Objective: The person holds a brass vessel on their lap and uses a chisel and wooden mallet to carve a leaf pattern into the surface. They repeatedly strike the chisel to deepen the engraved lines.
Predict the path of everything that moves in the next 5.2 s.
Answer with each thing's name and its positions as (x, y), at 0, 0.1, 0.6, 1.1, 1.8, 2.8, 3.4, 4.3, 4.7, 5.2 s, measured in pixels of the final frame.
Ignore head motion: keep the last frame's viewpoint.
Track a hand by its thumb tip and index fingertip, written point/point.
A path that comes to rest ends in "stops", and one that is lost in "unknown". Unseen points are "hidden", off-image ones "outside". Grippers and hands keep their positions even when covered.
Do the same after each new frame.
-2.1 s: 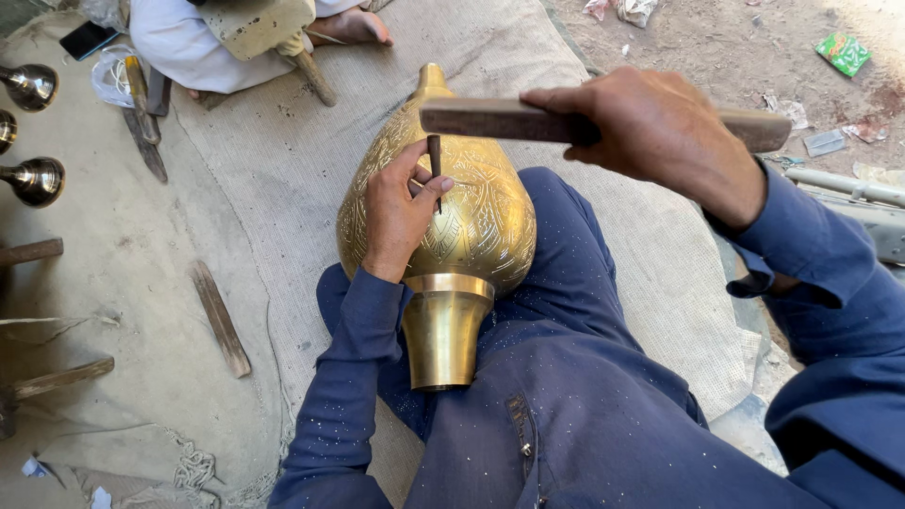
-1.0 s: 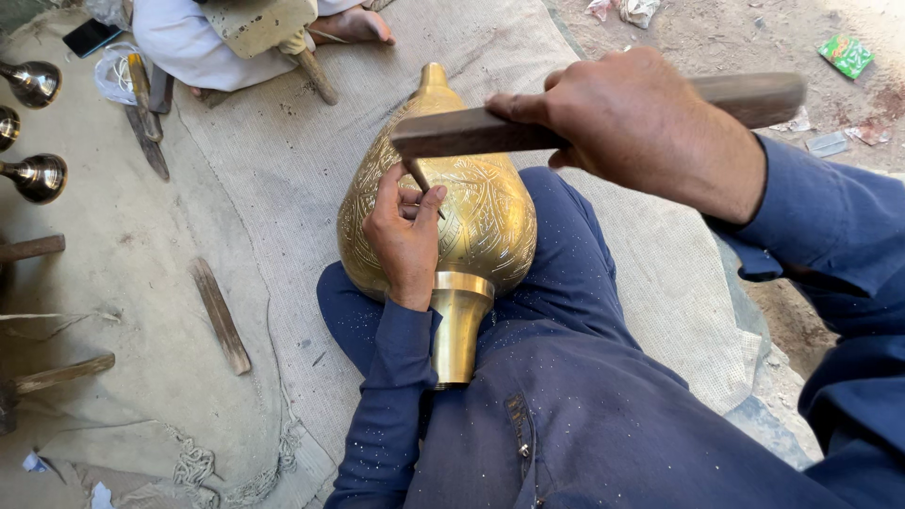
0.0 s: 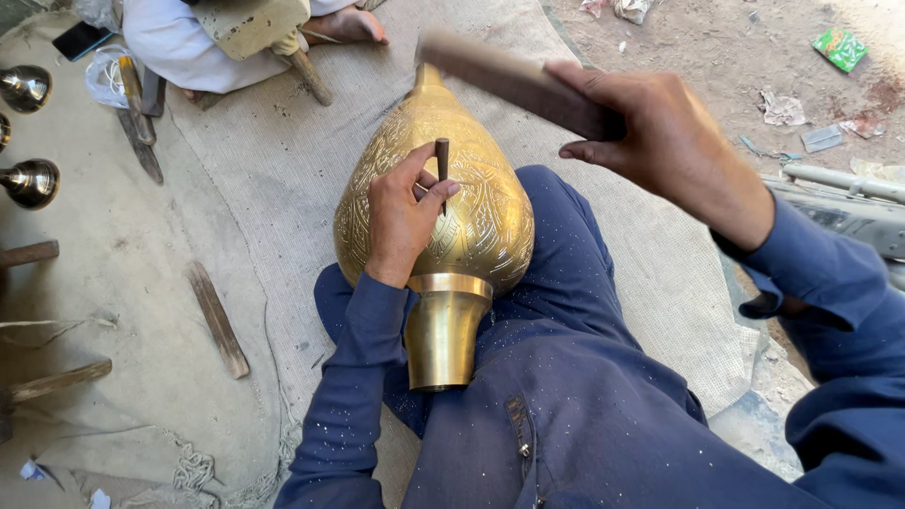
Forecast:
small metal chisel: (443, 174) (445, 178) (466, 186) (439, 173) (457, 179) (459, 180) (432, 172) (447, 183) (452, 183) (431, 182)
flat wooden mallet stick: (580, 107) (620, 150) (595, 208) (595, 228) (596, 198) (605, 206) (601, 116) (597, 169) (594, 140) (548, 99)
left hand: (458, 187)/(443, 142) (460, 189)/(449, 145) (471, 204)/(480, 158) (452, 185)/(442, 145) (464, 198)/(466, 153) (463, 196)/(476, 154) (445, 187)/(429, 144) (457, 199)/(448, 151) (465, 199)/(460, 153) (449, 192)/(423, 153)
right hand: (570, 165)/(542, 88) (575, 183)/(547, 109) (574, 250)/(593, 170) (568, 252)/(574, 182) (578, 231)/(579, 157) (573, 241)/(604, 175) (566, 155)/(537, 91) (569, 197)/(546, 141) (579, 200)/(593, 125) (542, 151)/(511, 87)

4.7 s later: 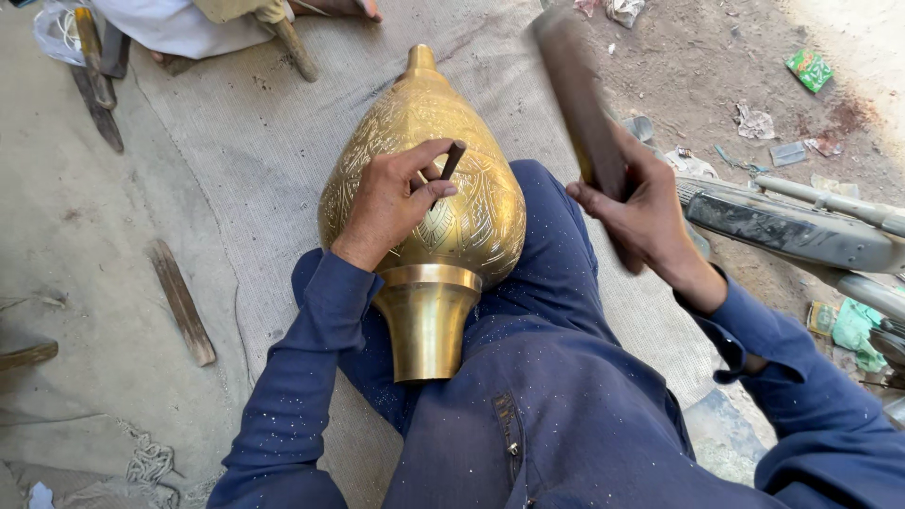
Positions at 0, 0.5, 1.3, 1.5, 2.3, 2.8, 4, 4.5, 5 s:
small metal chisel: (445, 173) (423, 171) (424, 171) (428, 168) (457, 178) (466, 190) (459, 151) (447, 146) (441, 152)
flat wooden mallet stick: (591, 139) (555, 93) (600, 148) (567, 124) (609, 187) (595, 228) (589, 167) (587, 140) (586, 81)
left hand: (458, 190)/(456, 143) (441, 182)/(417, 139) (441, 181)/(418, 138) (445, 179)/(419, 134) (465, 197)/(469, 149) (464, 209)/(484, 165) (467, 167)/(474, 119) (459, 161)/(449, 112) (454, 166)/(443, 118)
right hand: (573, 198)/(591, 123) (544, 145)/(519, 77) (554, 171)/(523, 110) (546, 165)/(534, 78) (581, 233)/(600, 149) (583, 248)/(619, 182) (562, 196)/(574, 121) (564, 158)/(556, 83) (571, 137)/(554, 59)

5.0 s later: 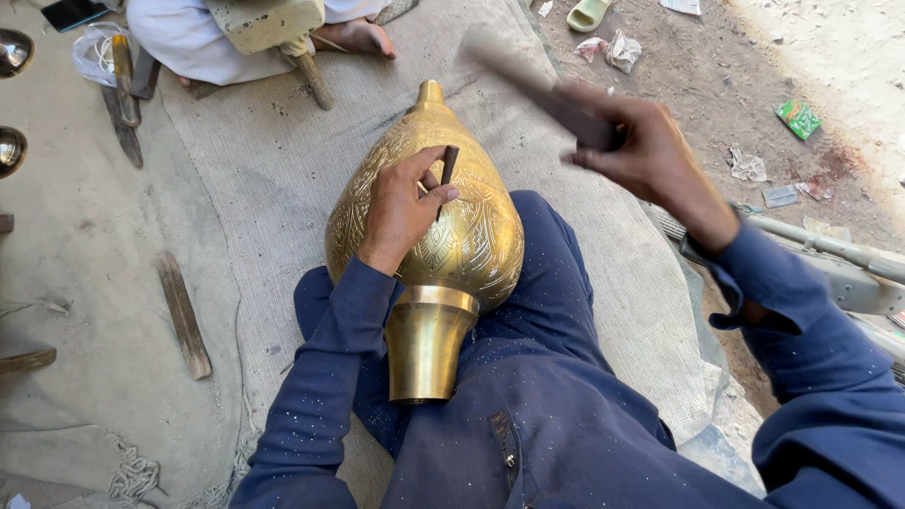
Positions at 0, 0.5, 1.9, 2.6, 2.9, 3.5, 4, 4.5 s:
small metal chisel: (445, 180) (409, 180) (438, 177) (458, 178) (461, 180) (430, 173) (412, 177) (422, 175)
flat wooden mallet stick: (583, 120) (562, 152) (594, 131) (583, 208) (584, 202) (594, 118) (559, 103) (519, 62)
left hand: (457, 193)/(448, 149) (423, 182)/(386, 150) (451, 189)/(441, 146) (464, 194)/(475, 151) (462, 198)/(475, 155) (444, 182)/(432, 144) (428, 179)/(399, 151) (439, 182)/(407, 145)
right hand: (568, 171)/(554, 99) (539, 178)/(508, 124) (564, 166)/(536, 100) (554, 227)/(585, 163) (554, 225)/(573, 162) (554, 146)/(523, 91) (533, 138)/(490, 83) (515, 120)/(477, 53)

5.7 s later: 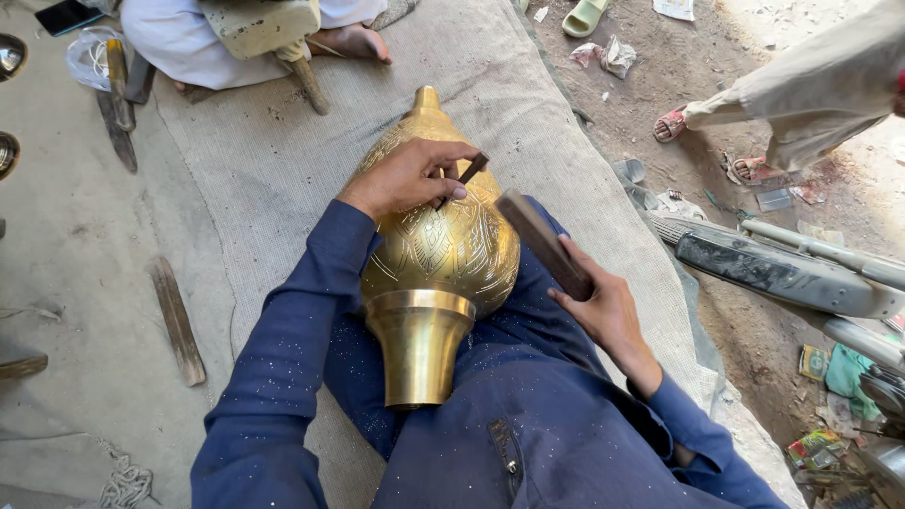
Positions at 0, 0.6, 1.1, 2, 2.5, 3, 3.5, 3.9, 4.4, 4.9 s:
small metal chisel: (462, 180) (458, 175) (425, 172) (425, 170) (452, 174) (296, 219) (317, 218) (295, 203) (406, 190) (418, 193)
flat wooden mallet stick: (568, 274) (579, 206) (571, 116) (543, 86) (592, 135) (567, 214) (547, 243) (562, 245) (558, 252) (557, 151)
left hand: (467, 196)/(485, 152) (464, 191)/(475, 151) (441, 176)/(423, 140) (440, 176)/(422, 140) (465, 187)/(465, 143) (290, 184)/(307, 192) (322, 198)/(344, 208) (303, 193)/(295, 189) (421, 199)/(410, 174) (432, 206)/(419, 163)
right hand: (546, 293)/(569, 232) (556, 224)/(571, 170) (543, 153)/(511, 92) (532, 127)/(490, 65) (572, 178)/(575, 102) (527, 217)/(543, 205) (512, 225)/(522, 236) (534, 249)/(542, 235) (548, 270)/(559, 218) (545, 189)/(539, 111)

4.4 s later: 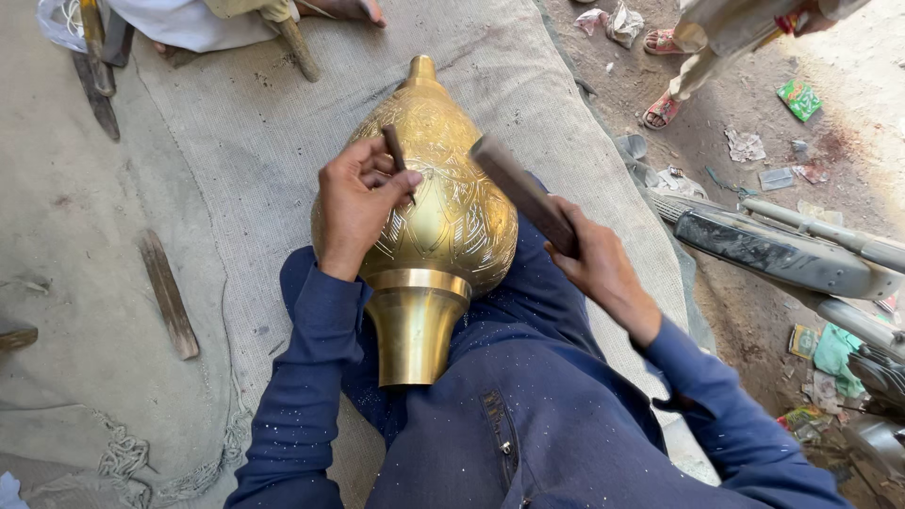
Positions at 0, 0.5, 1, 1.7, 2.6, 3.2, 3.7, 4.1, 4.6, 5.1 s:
small metal chisel: (400, 163) (413, 166) (414, 170) (413, 176) (413, 188) (417, 201) (417, 203) (420, 214) (421, 176) (456, 172)
flat wooden mallet stick: (556, 229) (558, 123) (567, 116) (537, 113) (527, 126) (576, 162) (568, 166) (589, 190) (567, 221) (595, 154)
left hand: (415, 172)/(404, 146) (427, 179)/(414, 133) (429, 182)/(414, 139) (429, 188)/(409, 146) (433, 197)/(403, 157) (434, 206)/(408, 172) (435, 214)/(408, 176) (433, 217)/(412, 188) (435, 187)/(416, 146) (468, 191)/(463, 140)
right hand: (545, 247)/(557, 194) (544, 163)/(539, 79) (548, 158)/(516, 83) (540, 165)/(506, 85) (533, 181)/(496, 100) (544, 206)/(500, 132) (550, 207)/(504, 130) (550, 214)/(511, 147) (548, 249)/(547, 180) (562, 203)/(576, 166)

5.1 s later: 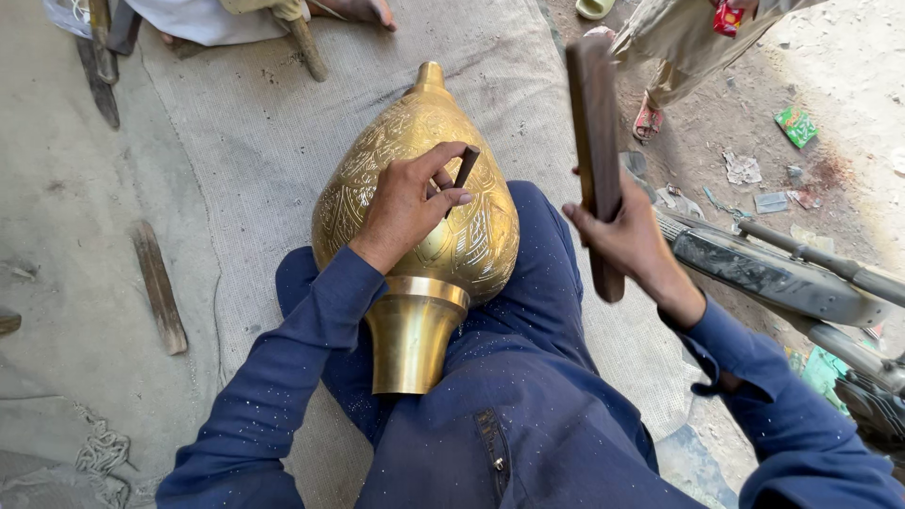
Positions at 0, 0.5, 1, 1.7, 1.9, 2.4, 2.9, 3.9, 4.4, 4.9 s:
small metal chisel: (460, 180) (467, 183) (475, 186) (477, 193) (480, 193) (478, 199) (482, 203) (479, 220) (437, 155) (459, 173)
flat wooden mallet stick: (598, 170) (598, 195) (597, 207) (596, 217) (589, 227) (598, 233) (606, 232) (593, 261) (561, 278) (578, 220)
left hand: (470, 199)/(468, 148) (473, 202)/(480, 156) (475, 207)/(484, 158) (478, 216)/(492, 170) (478, 220)/(493, 171) (475, 224)/(494, 176) (477, 231)/(495, 180) (467, 232)/(497, 198) (451, 177)/(447, 129) (466, 189)/(469, 142)
right hand: (563, 216)/(578, 180) (576, 217)/(588, 176) (577, 232)/(595, 206) (579, 243)/(598, 222) (576, 249)/(595, 231) (572, 251)/(593, 240) (568, 258)/(593, 247) (569, 262)/(591, 254) (540, 294)/(565, 268) (550, 243)/(571, 177)

